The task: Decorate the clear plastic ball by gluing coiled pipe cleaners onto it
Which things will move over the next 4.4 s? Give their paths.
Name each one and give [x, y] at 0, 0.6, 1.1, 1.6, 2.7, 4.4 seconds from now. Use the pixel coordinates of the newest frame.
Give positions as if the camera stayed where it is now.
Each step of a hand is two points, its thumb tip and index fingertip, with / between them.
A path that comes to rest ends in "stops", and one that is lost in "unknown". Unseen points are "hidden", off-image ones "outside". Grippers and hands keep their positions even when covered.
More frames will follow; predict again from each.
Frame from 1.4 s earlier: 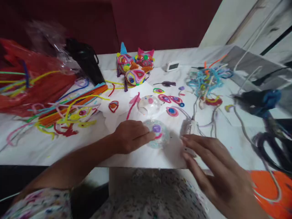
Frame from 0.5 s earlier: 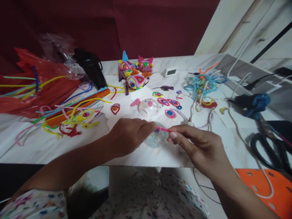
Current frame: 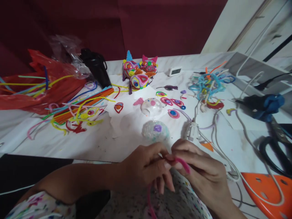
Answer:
pink pipe cleaner: [168, 159] [183, 124] [182, 123] [166, 135] [166, 134] [165, 129]
left hand: [181, 168]/[168, 167] [151, 125]/[154, 128] [155, 125]/[157, 127] [151, 130]/[156, 132] [149, 135]/[156, 134] [150, 134]/[158, 135]
right hand: [171, 161]/[165, 162] [178, 141]/[174, 146] [170, 136]/[166, 140] [170, 135]/[168, 141] [171, 134]/[169, 139] [167, 128]/[169, 135]

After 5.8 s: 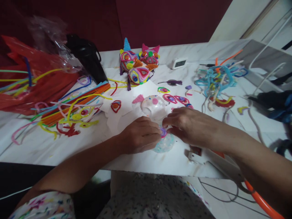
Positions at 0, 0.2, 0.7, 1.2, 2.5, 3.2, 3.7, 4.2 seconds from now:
right hand: [167, 128]/[164, 132] [168, 127]/[165, 131] [168, 129]/[163, 132] [168, 129]/[163, 132] [168, 128]/[169, 137] [164, 125]/[167, 133] [160, 121]/[161, 128] [165, 123]/[162, 125]

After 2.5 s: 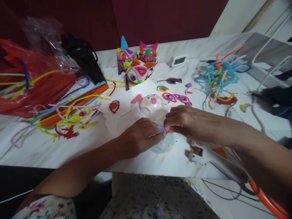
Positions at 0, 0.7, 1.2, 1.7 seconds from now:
right hand: [167, 128]/[168, 137] [164, 125]/[167, 133] [159, 121]/[160, 129] [164, 123]/[162, 126]

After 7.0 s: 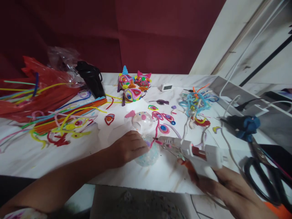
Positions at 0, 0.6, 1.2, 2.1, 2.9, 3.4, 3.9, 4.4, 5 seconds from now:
white hot glue gun: [196, 161] [190, 154] [190, 153] hidden [191, 153] [186, 148] [182, 145] [181, 144] [189, 145]

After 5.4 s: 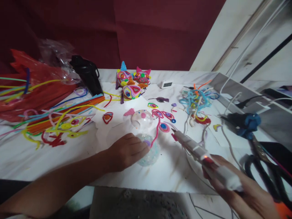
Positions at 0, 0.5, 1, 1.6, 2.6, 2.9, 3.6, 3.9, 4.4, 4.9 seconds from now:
pink pipe cleaner: [158, 125] [158, 126] [158, 127] [146, 121] [130, 132] [126, 135] [130, 139] [144, 141] stops
white hot glue gun: [185, 151] [178, 157] [182, 166] stops
left hand: [144, 153]/[149, 150] [144, 152]/[149, 151] [144, 152]/[149, 149] [143, 153]/[149, 151] [145, 153]/[149, 152] [145, 152]/[149, 152] [143, 155]/[150, 153] [144, 155]/[151, 155] [145, 152]/[150, 152] [139, 145]/[145, 146]

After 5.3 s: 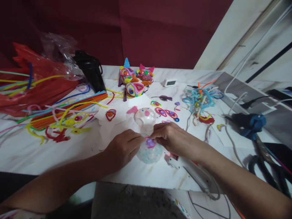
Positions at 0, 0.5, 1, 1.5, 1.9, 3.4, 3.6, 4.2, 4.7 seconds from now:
pink pipe cleaner: [146, 140] [140, 143] [141, 148] [137, 156] [139, 160] [139, 161] [140, 162] [141, 164] [141, 165]
left hand: [138, 139]/[145, 142] [139, 141]/[145, 143] [140, 142]/[145, 146] [144, 139]/[145, 144] [145, 142]/[148, 143] [145, 138]/[147, 139] [146, 138]/[145, 139] [147, 139]/[149, 138] [147, 141]/[151, 142]

